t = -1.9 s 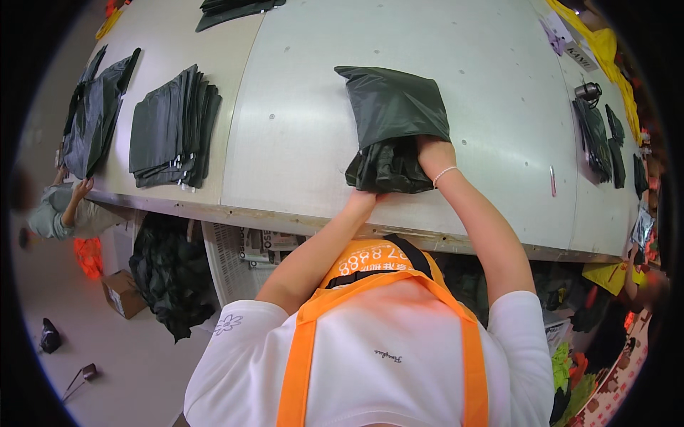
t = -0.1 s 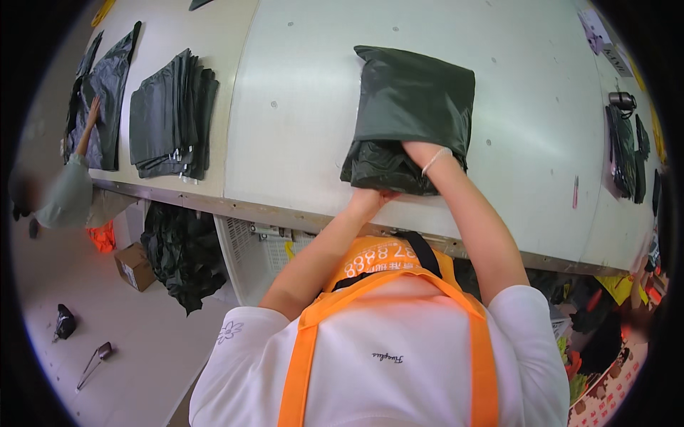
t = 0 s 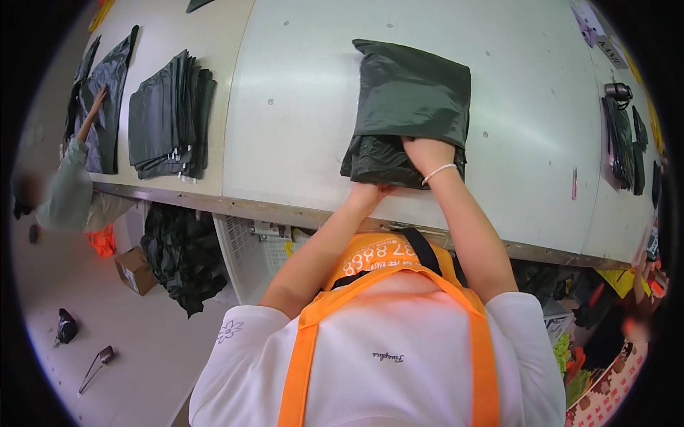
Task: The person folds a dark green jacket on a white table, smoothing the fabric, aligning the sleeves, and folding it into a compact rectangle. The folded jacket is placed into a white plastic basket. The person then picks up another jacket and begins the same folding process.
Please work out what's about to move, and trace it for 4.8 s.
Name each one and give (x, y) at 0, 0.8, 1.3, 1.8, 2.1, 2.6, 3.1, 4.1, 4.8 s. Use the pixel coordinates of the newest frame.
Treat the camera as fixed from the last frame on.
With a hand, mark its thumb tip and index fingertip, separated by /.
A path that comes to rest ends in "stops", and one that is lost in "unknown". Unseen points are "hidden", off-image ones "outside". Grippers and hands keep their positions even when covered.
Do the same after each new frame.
dark green pouch with printed front: (413, 98) (417, 95) (424, 111) (441, 105) (436, 105) (427, 125) (439, 131) (418, 189) (414, 185)
folded dark green jacket: (387, 160) (419, 151) (472, 140) (492, 157) (485, 160) (477, 177) (473, 153) hidden hidden
left hand: (384, 163)/(391, 157) (405, 205)/(398, 192) (441, 144)/(483, 132) (450, 156)/(486, 147) (444, 151)/(477, 147) (451, 188)/(465, 184) (463, 177)/(478, 172) (466, 190)/(480, 172) (449, 178)/(460, 151)
right hand: (404, 121)/(412, 104) (418, 181)/(413, 170) (440, 173)/(428, 172) (450, 182)/(450, 172) (459, 185)/(464, 183) (467, 214)/(469, 210) (426, 222)/(425, 217) (479, 204)/(491, 190) (463, 169)/(464, 171)

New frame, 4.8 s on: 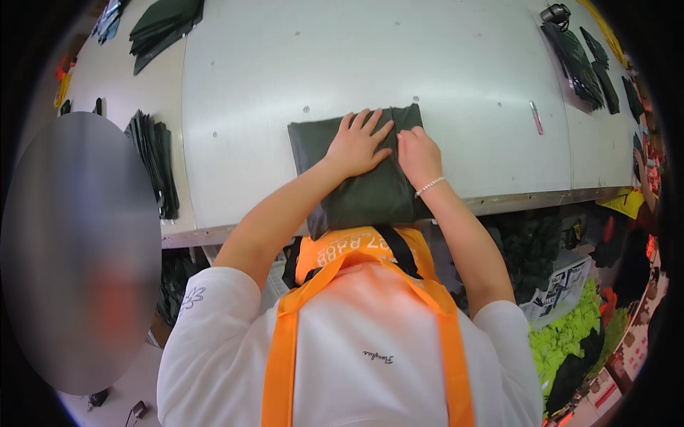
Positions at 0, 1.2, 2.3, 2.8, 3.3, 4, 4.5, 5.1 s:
dark green pouch with printed front: (361, 171) (371, 168) (327, 223) (284, 210) hidden hidden hidden hidden
dark green hooded jacket: hidden hidden hidden hidden hidden (492, 254) (517, 276) (557, 284)
left hand: (389, 151)/(391, 123) (385, 107)/(380, 109) (325, 268)/(299, 278) (310, 263)/(298, 270) (367, 169)/(361, 147) (506, 141)/(508, 121) (495, 141)/(501, 122) (551, 266)/(531, 276)
right hand: (399, 139)/(403, 140) (414, 219)/(419, 216) (357, 203)/(348, 164) (336, 207)/(332, 196) (457, 234)/(455, 236) (499, 250)/(510, 249) (529, 288)/(526, 286) (536, 294)/(538, 294)

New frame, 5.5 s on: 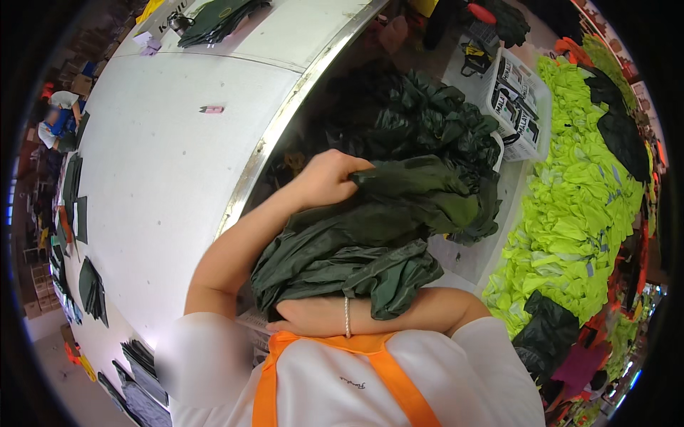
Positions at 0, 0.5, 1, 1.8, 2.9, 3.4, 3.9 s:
dark green hooded jacket: (374, 230) (426, 157) (426, 93) (298, 182) (386, 177) (442, 204) (432, 138)
left hand: (349, 180)/(368, 171) (467, 58)/(461, 73) (335, 152)/(332, 176) (180, 135)/(193, 116) (388, 268)/(392, 215) (405, 178)/(384, 125) (334, 131)/(314, 119)
right hand: (282, 321)/(300, 316) (355, 156)/(360, 138) unknown

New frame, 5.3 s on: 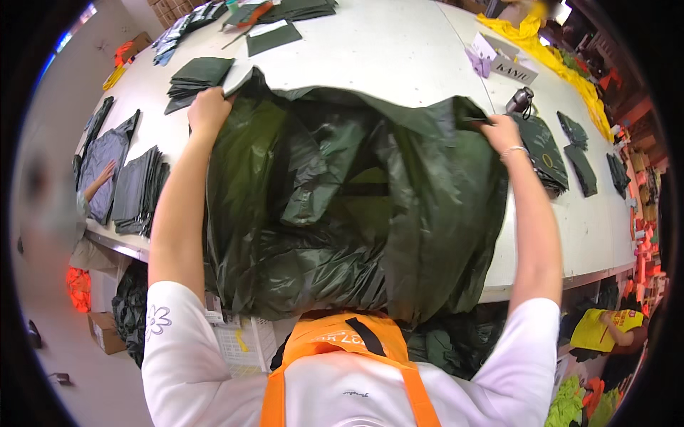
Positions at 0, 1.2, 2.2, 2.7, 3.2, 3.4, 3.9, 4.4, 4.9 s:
dark green hooded jacket: (353, 203) (325, 207) (313, 206) (320, 205) (333, 203) (337, 203) (326, 208) (329, 211) (336, 209)
left hand: (234, 95)/(221, 101) (309, 211)/(293, 182) (311, 218)/(318, 221) (341, 200)/(353, 212) (294, 191)/(274, 169) (298, 172)/(299, 159) (350, 233)/(349, 219) (346, 239)/(345, 227) (341, 236)/(343, 227)
right hand: (475, 124)/(484, 126) (371, 215)/(367, 216) (414, 163)/(433, 152) (342, 231)/(344, 235) (394, 222)/(391, 204) (410, 207)/(408, 187) (407, 184)/(411, 188) (414, 156)/(416, 157) (415, 161)/(417, 162)

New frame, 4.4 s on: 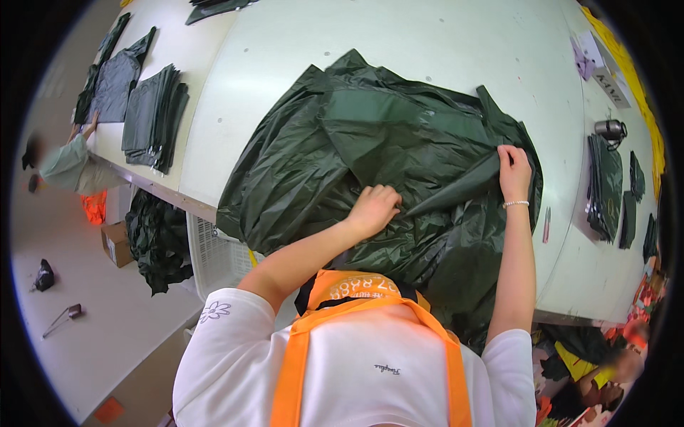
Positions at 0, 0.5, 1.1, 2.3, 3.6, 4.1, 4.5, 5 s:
dark green hooded jacket: (385, 176) (394, 181) (389, 182) (372, 163) stops
pink thread snips: (546, 225) (546, 225) (545, 221) (373, 32) (378, 61) (376, 64) (368, 66) (370, 68)
left hand: (396, 212)/(399, 200) (396, 220)/(403, 215) (332, 87)/(325, 91) (371, 81)/(370, 74) (359, 70)/(356, 68) (364, 73)/(359, 70) stops
right hand: (500, 148)/(501, 149) (498, 151)/(498, 152) (542, 224)/(548, 223) (377, 59)/(374, 58) (395, 70)/(398, 79) (393, 74)/(398, 82) stops

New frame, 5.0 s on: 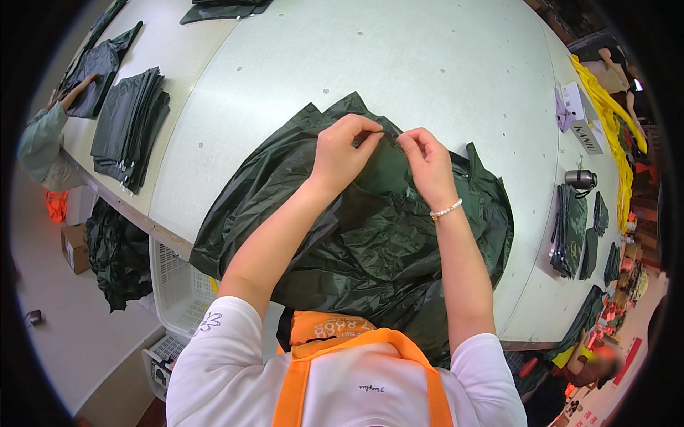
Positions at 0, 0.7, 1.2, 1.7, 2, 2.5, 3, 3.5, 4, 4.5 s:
dark green hooded jacket: (363, 217) (366, 215) (373, 215) (386, 222) (389, 227) (379, 223) (392, 228) (382, 228) (379, 225) (375, 225)
pink thread snips: (395, 137) (397, 146) (403, 150) (508, 267) (507, 285) stops
left hand: (377, 134)/(375, 129) (377, 148)/(380, 145) (381, 151)/(385, 148) (325, 192)/(304, 169) (335, 185)/(325, 176) (324, 174)/(320, 167) (395, 200)/(405, 180) (407, 198)/(401, 206) (383, 242)/(389, 229) (391, 231)/(400, 218)
right hand: (401, 139)/(401, 143) (398, 153)/(401, 151) (400, 157)/(402, 155) (504, 266)/(505, 271) (487, 241)/(472, 246) (471, 223)/(464, 226) (430, 226)/(427, 210) (384, 255)/(392, 239) (405, 221)/(417, 213) (403, 208)/(404, 209)

